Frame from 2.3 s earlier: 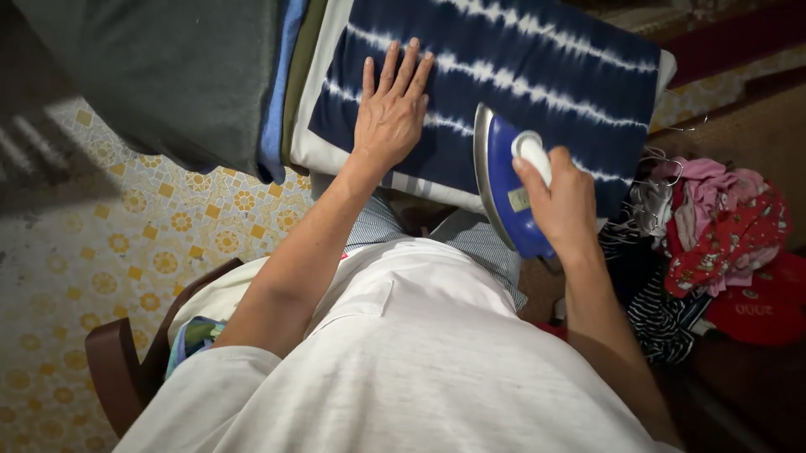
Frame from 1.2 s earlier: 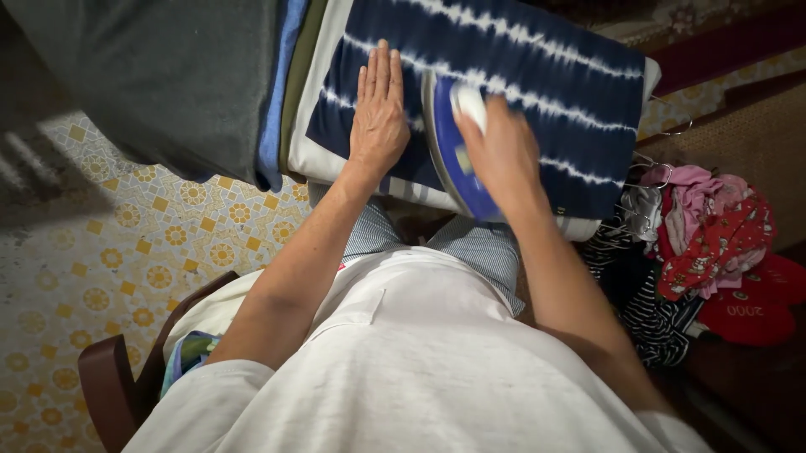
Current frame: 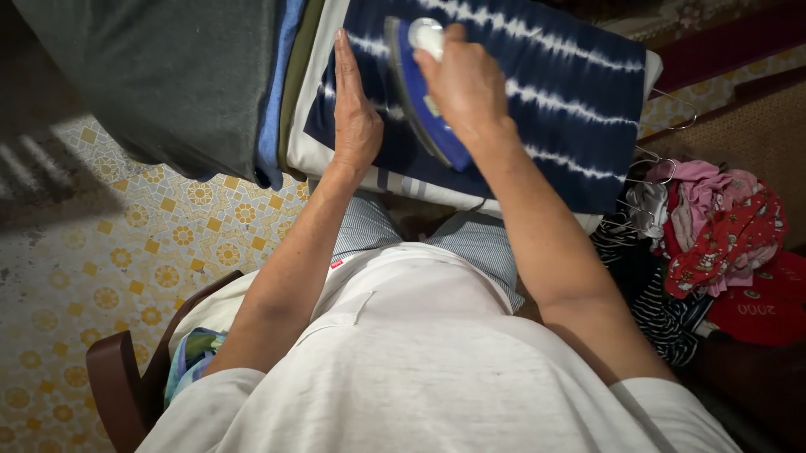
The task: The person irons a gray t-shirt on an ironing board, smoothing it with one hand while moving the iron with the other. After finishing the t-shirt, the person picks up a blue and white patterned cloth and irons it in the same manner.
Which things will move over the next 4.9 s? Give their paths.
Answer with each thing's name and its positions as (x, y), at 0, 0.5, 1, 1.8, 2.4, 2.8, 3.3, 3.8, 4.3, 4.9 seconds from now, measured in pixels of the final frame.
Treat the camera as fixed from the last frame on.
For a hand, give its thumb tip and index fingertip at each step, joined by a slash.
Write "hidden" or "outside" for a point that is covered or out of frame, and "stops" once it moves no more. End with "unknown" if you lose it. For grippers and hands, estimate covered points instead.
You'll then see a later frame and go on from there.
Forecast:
blue and white iron: (428, 93) (551, 177) (549, 52) (641, 67) (594, 209) (623, 62) (543, 174) (508, 61) (417, 134) (370, 156)
left hand: (356, 103)/(344, 38) (473, 107)/(465, 56) (480, 106)/(470, 57) (521, 133)/(521, 79) (517, 135)/(516, 80) (507, 134)/(507, 81) (462, 130)/(457, 81) (416, 129)/(407, 81) (331, 142)/(313, 95) (286, 117)/(272, 62)
right hand: (422, 55)/(450, 48) (563, 145)/(581, 153) (570, 12)/outside (678, 11)/(684, 20) (601, 184)/(620, 198) (644, 7)/(658, 10) (541, 146)/(568, 159) (501, 16)/(518, 28) (402, 120)/(437, 103) (356, 165)/(379, 138)

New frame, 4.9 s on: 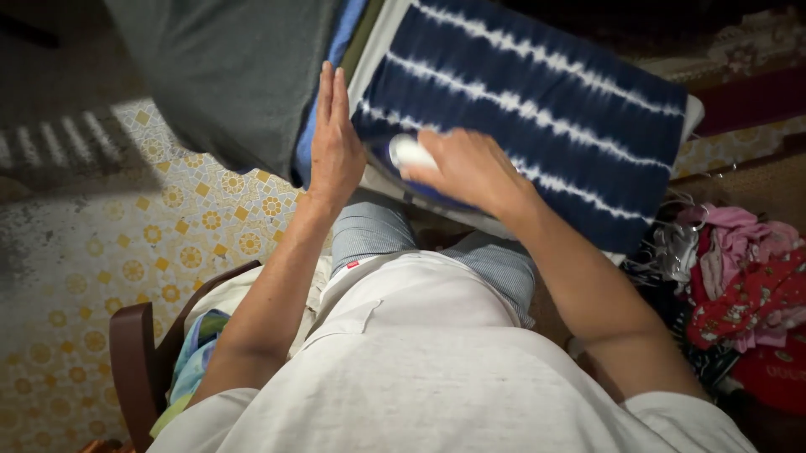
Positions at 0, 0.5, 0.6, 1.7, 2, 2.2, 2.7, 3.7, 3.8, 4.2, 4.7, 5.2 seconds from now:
blue and white iron: (418, 166) (639, 202) (661, 209) (698, 211) (693, 208) (696, 211) (723, 203) stops
navy and white tie-dye cloth: (523, 116) (523, 116) (523, 116) (523, 116) (523, 116) (523, 116) (525, 111) outside outside (514, 131) (521, 124) (520, 120)
left hand: (342, 122)/(338, 70) (539, 176)/(564, 125) (556, 185)/(577, 135) (571, 191)/(590, 142) (572, 190)/(591, 142) (573, 191)/(591, 143) (478, 142)/(476, 91) unknown
right hand: (405, 173)/(428, 149) (633, 168)/(660, 180) (659, 175)/(681, 188) (712, 165)/(717, 181) (703, 168)/(717, 174) (707, 173)/(728, 163) (644, 177)/(679, 163) outside outside (615, 233)/(617, 235) (668, 89)/(688, 90) (669, 117)/(693, 116)

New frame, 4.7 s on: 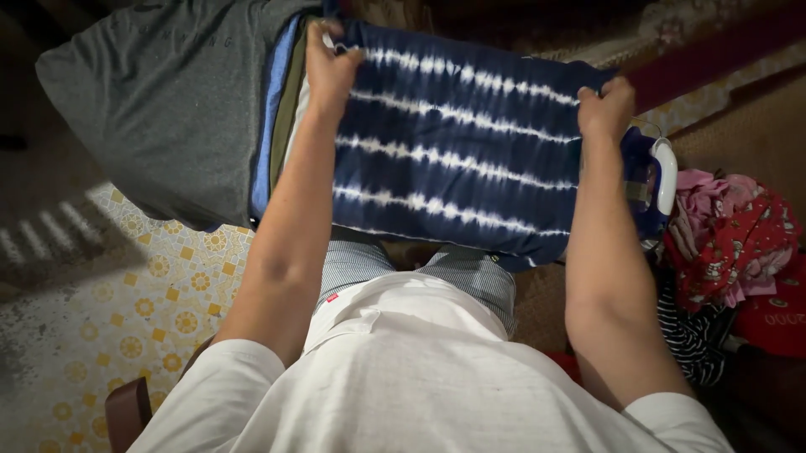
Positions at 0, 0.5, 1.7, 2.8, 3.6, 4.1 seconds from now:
blue and white iron: (645, 182) (645, 182) (658, 219) (562, 209) (537, 148) (496, 124)
navy and white tie-dye cloth: (460, 145) (457, 143) (435, 143) stops
left hand: (356, 57)/(339, 31) (372, 87)/(367, 34) (536, 219)/(559, 195) (484, 156)/(480, 106) (453, 142)/(454, 98) (384, 160)/(366, 116)
right hand: (584, 90)/(603, 88) (591, 115)/(613, 110) (662, 206)/(672, 201) (573, 191)/(584, 185) (536, 130)/(552, 123) (495, 96)/(530, 86)

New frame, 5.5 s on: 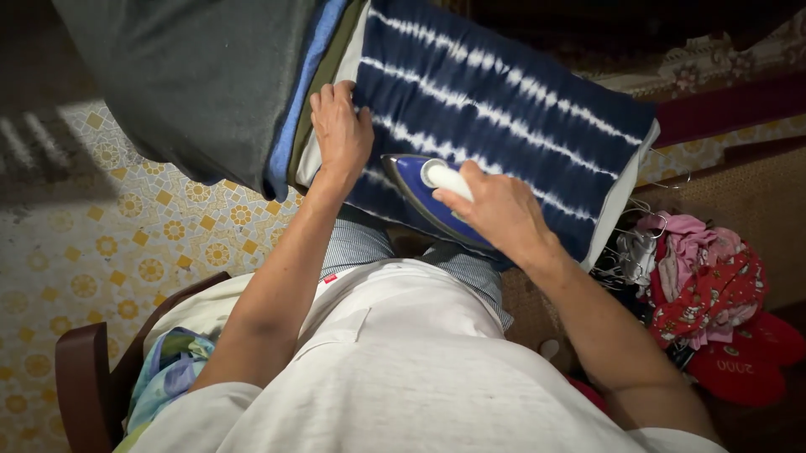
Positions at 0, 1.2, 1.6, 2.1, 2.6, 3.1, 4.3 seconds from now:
blue and white iron: (436, 199) (477, 89) (451, 142) (400, 153) (341, 151) (486, 138) (553, 134)
navy and white tie-dye cloth: (491, 132) (473, 141) (478, 146) (470, 131) (471, 134) (459, 140) (480, 141)
left hand: (361, 113)/(352, 87) (349, 94)/(338, 92) (332, 117)/(322, 119) (306, 151)/(296, 128) (298, 146)/(286, 126) (348, 94)/(330, 86) (432, 131)/(437, 91)
right hand: (439, 194)/(468, 177) (472, 52)/(500, 51) (441, 120)/(461, 119) (388, 134)/(417, 128) (326, 132)/(359, 122) (476, 110)/(505, 112) (557, 101)/(571, 114)

